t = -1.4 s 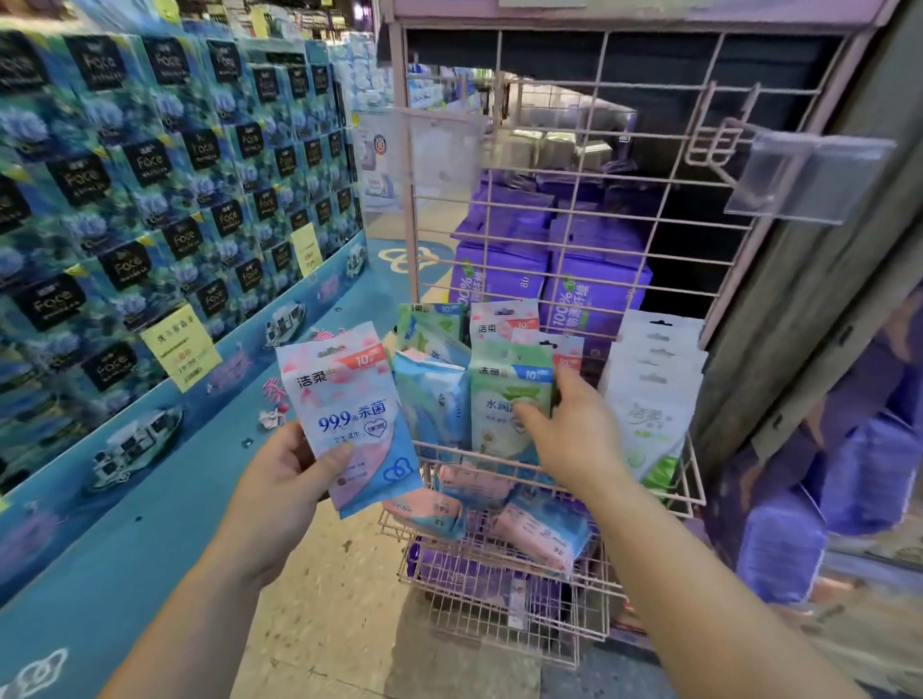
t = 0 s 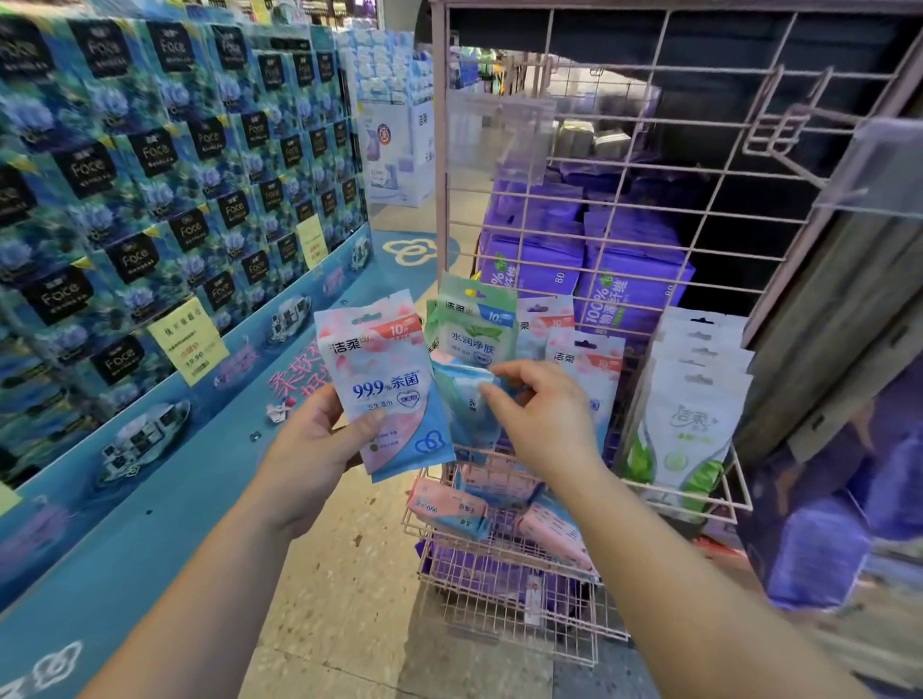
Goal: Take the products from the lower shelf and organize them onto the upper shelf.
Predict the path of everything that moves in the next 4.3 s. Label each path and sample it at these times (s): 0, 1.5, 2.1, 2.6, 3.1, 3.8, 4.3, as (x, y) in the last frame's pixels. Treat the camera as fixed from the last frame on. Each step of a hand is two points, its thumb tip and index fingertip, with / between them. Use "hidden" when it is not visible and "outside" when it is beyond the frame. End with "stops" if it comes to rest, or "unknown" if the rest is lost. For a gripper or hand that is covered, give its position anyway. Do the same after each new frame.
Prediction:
pink wipe pouches held as a bunch: (385, 389) (410, 368) (467, 383) (607, 410) (566, 392) (573, 412) (560, 400)
green wipe pouch: (476, 346) (476, 346) (476, 346) (476, 346) (476, 346) (445, 387) (384, 372)
stack of green wipe pouches: (476, 295) (476, 295) (476, 295) (476, 295) (476, 295) (476, 295) (433, 347)
blue and pink soft wipes pack: (470, 404) (560, 576) (555, 519) (553, 526) stops
left hand: (380, 414)/(383, 387) (406, 392)/(416, 370) (459, 406)/(459, 380) (592, 413)/(572, 390) (570, 414)/(553, 378) (450, 378)/(442, 339) (398, 379)/(396, 352)
right hand: (484, 383)/(486, 373) (618, 561)/(597, 570) (577, 540)/(567, 547) (644, 450)/(631, 459) (638, 435)/(640, 421) (584, 395)/(627, 329) (490, 366)/(494, 324)

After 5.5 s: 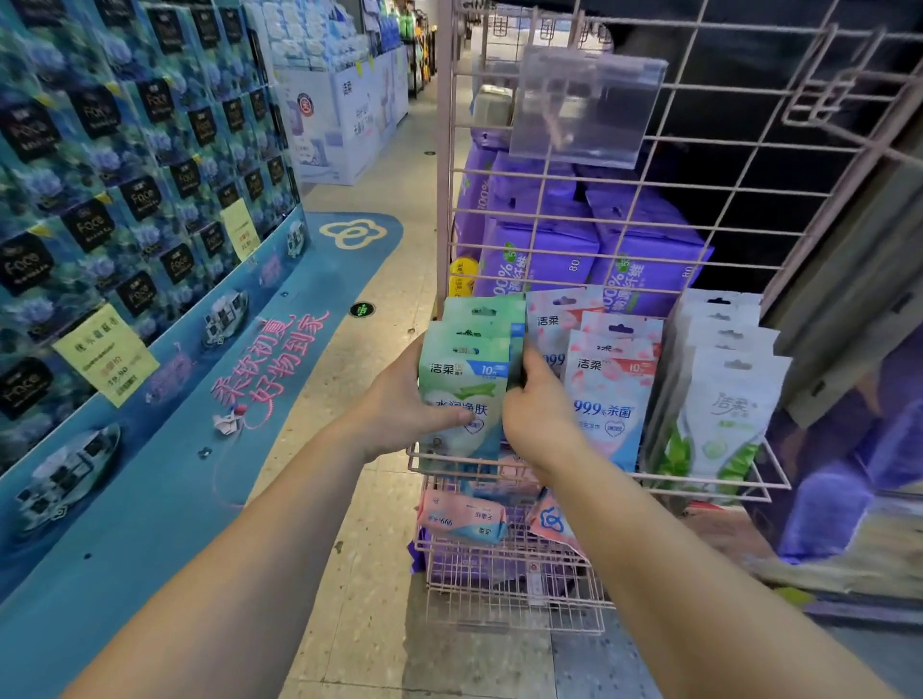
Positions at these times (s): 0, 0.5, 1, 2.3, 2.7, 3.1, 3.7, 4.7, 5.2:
pink wipe pouches held as a bunch: (607, 411) (607, 411) (613, 409) (591, 393) (596, 393) (589, 390) (594, 388) (591, 411) (591, 411)
stack of green wipe pouches: (486, 339) (470, 326) (474, 317) stops
pink wipe pouch: (622, 329) (622, 329) (627, 329) (582, 312) (591, 319) (584, 310) (592, 303) stops
pink wipe pouch: (560, 324) (560, 324) (560, 324) (597, 297) (597, 296) (582, 292) (606, 288) (595, 293) (595, 293)
left hand: (466, 425)/(457, 353) (481, 428)/(457, 366) (593, 422)/(575, 361) (605, 397)/(561, 346) (601, 417)/(587, 346) (600, 403)/(579, 345) (603, 401)/(595, 343) (535, 415)/(530, 373) (428, 405)/(409, 387)
right hand: (510, 396)/(498, 337) (489, 392)/(473, 351) (626, 400)/(638, 355) (597, 384)/(600, 321) (601, 371)/(608, 307) (592, 356)/(599, 321) (582, 374)/(605, 328) (654, 462)/(665, 413) (711, 487)/(697, 468)

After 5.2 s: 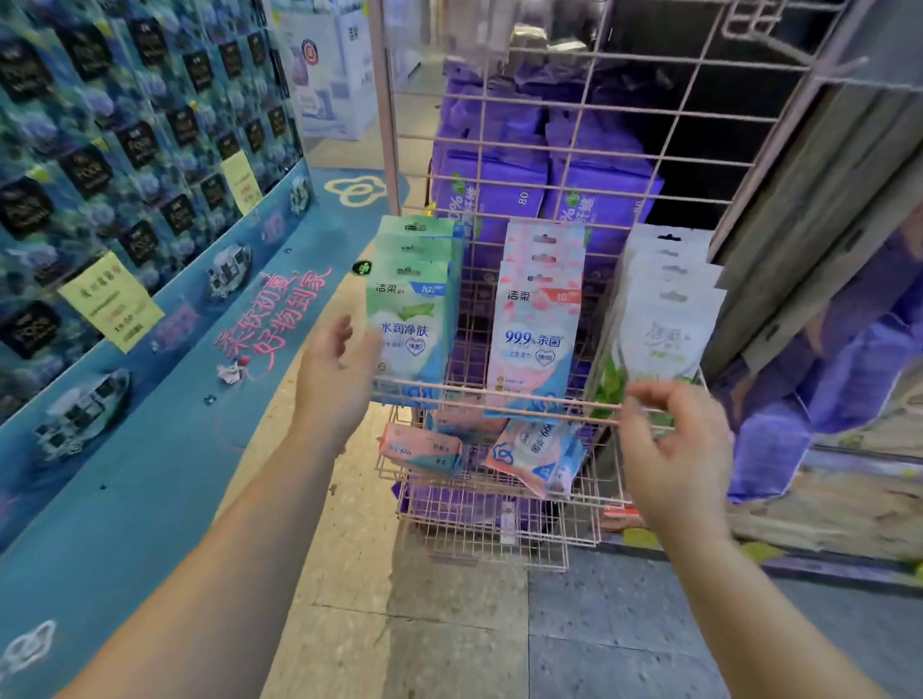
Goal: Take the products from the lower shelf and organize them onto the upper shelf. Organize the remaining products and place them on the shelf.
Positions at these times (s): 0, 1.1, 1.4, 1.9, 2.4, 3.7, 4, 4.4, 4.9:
blue and pink soft wipes pack: (534, 450) (534, 450) (553, 460) (569, 448) (603, 430) (565, 421) (551, 426) stops
blue and pink soft wipes pack: (568, 467) (568, 467) (568, 467) (568, 467) (568, 467) (545, 464) (541, 461) (549, 458) (553, 467)
blue and pink soft wipes pack: (423, 448) (426, 444) (426, 447) (449, 451) (442, 454) stops
left hand: (374, 331)/(361, 316) (426, 456)/(434, 445) (444, 438)/(411, 428) (460, 473)/(443, 433) (528, 458)/(529, 406) (540, 480)/(539, 425) (544, 473)/(540, 428) (536, 452)/(528, 413) (523, 452)/(531, 424)
right hand: (629, 410)/(620, 394) (533, 453)/(538, 455) (550, 478)/(560, 465) (589, 429)/(594, 426) (618, 418)/(634, 422) (574, 427)/(594, 406) (554, 467)/(566, 436) (555, 458)/(570, 438) (562, 435)/(573, 430)

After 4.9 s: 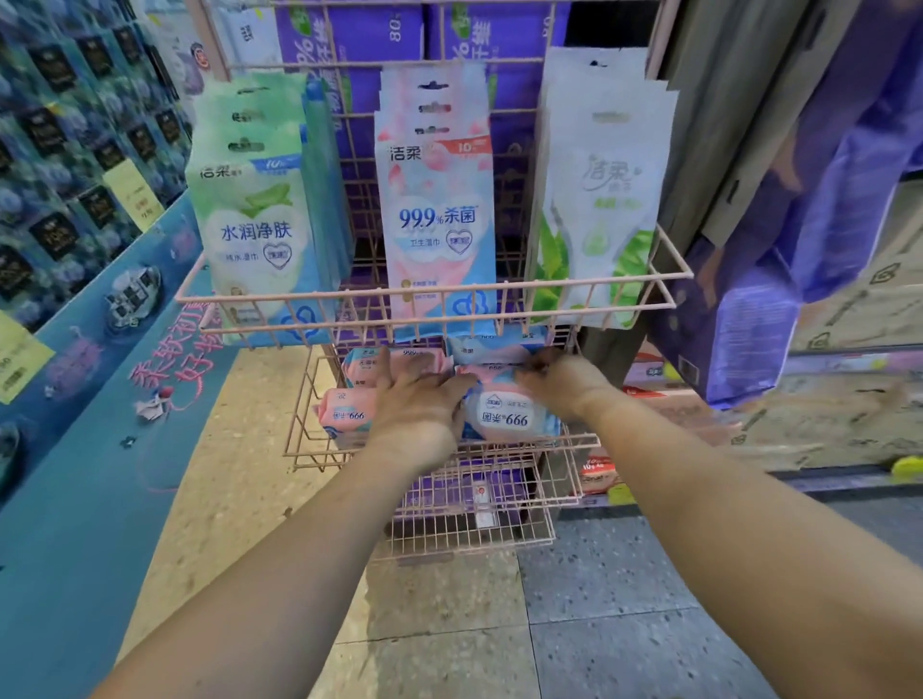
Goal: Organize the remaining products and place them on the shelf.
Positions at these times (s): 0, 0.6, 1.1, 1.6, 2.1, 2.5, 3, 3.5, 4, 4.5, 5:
blue and pink soft wipes pack: (508, 409) (541, 405) (505, 392) (500, 403) (486, 401) stops
blue and pink soft wipes pack: (392, 365) (392, 365) (392, 365) (392, 365) (393, 366) (372, 362) (342, 370) (281, 396) (359, 420) (363, 379) (393, 468)
left hand: (470, 399)/(475, 366) (507, 448)/(492, 437) (490, 380)/(466, 378) (493, 436)/(489, 411) (345, 369)/(353, 367) (338, 346)/(335, 339) (321, 369)/(340, 371) (255, 402)/(280, 378) (326, 440)/(342, 407) (328, 385)/(323, 368) (367, 461)/(366, 394)
right hand: (514, 372)/(528, 368) (551, 404)/(543, 417) (549, 390)/(553, 395) (549, 413)/(545, 419) (441, 374)/(450, 375) (417, 338)/(422, 364) (368, 419)/(358, 402) (381, 386)/(377, 363) (373, 413)/(391, 384) (409, 353)/(416, 355) (378, 415)/(392, 402)

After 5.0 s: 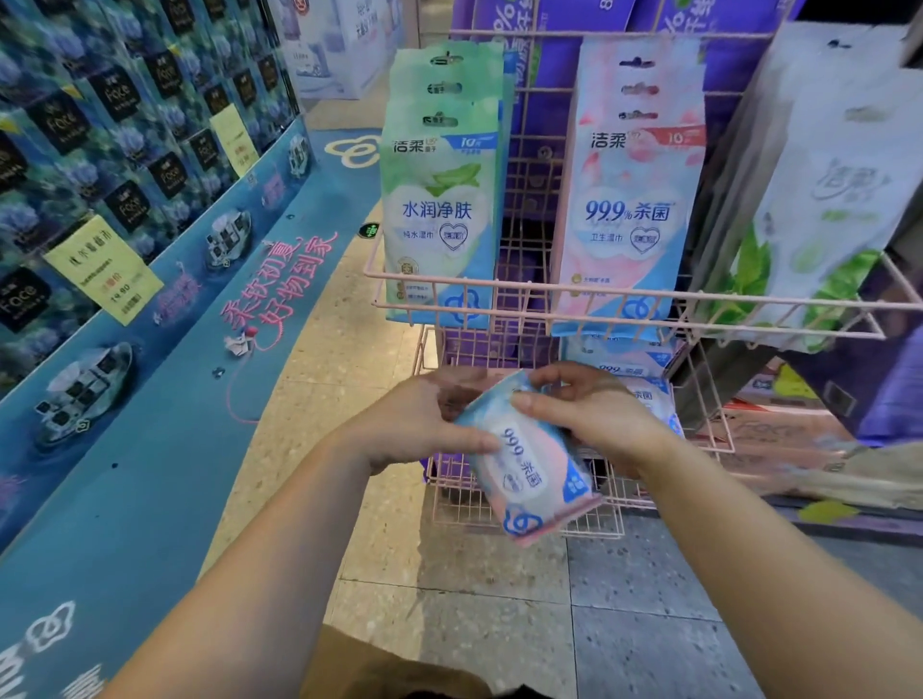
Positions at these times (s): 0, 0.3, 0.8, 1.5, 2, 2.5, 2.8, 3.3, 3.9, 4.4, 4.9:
blue and pink soft wipes pack: (525, 457) (510, 473) (494, 332) (499, 350) stops
left hand: (498, 445)/(493, 377) (490, 470)/(486, 447) (477, 339)/(473, 326) (478, 364)/(458, 327) (487, 402)/(465, 357) (470, 365)/(446, 364) (469, 362)/(455, 373) (477, 409)/(455, 334) (475, 408)/(444, 400) (482, 401)/(456, 395) (482, 360)/(452, 354)
right hand: (511, 401)/(522, 389) (533, 462)/(523, 419) (552, 339)/(564, 342) (528, 368)/(541, 341) (493, 383)/(517, 344) (515, 366)/(538, 363) (515, 368)/(539, 386) (479, 411)/(478, 350) (518, 409)/(523, 400) (519, 394)/(536, 382) (544, 364)/(553, 348)

